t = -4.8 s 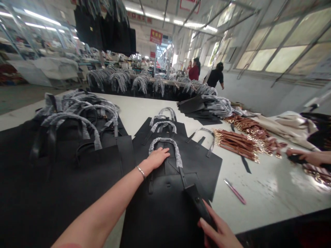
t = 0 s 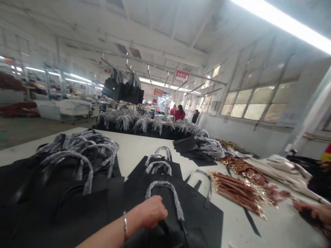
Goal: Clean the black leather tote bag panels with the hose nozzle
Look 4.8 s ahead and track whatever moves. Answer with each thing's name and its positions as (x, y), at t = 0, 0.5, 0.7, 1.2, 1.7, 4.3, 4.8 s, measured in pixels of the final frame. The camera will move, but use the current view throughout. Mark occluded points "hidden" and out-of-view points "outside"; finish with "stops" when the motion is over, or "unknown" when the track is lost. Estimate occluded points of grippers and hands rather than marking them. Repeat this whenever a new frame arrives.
black leather tote panel with wrapped handle: (163, 241) outside outside outside outside hidden hidden

